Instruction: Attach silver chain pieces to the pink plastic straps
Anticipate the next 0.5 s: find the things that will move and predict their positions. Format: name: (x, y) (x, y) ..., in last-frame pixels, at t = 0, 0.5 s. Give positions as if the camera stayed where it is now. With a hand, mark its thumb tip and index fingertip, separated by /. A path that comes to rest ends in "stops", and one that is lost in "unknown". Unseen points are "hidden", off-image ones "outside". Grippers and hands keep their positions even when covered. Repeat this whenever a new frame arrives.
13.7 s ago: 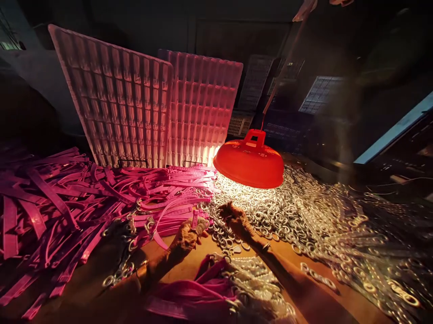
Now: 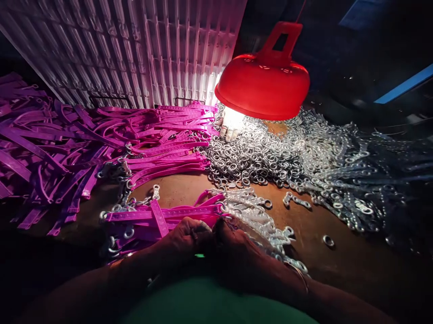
small silver chain piece: (211, 232) (220, 240)
left hand: (219, 234)/(211, 247) (224, 244)/(215, 254)
right hand: (216, 248)/(213, 248) (218, 257)/(218, 256)

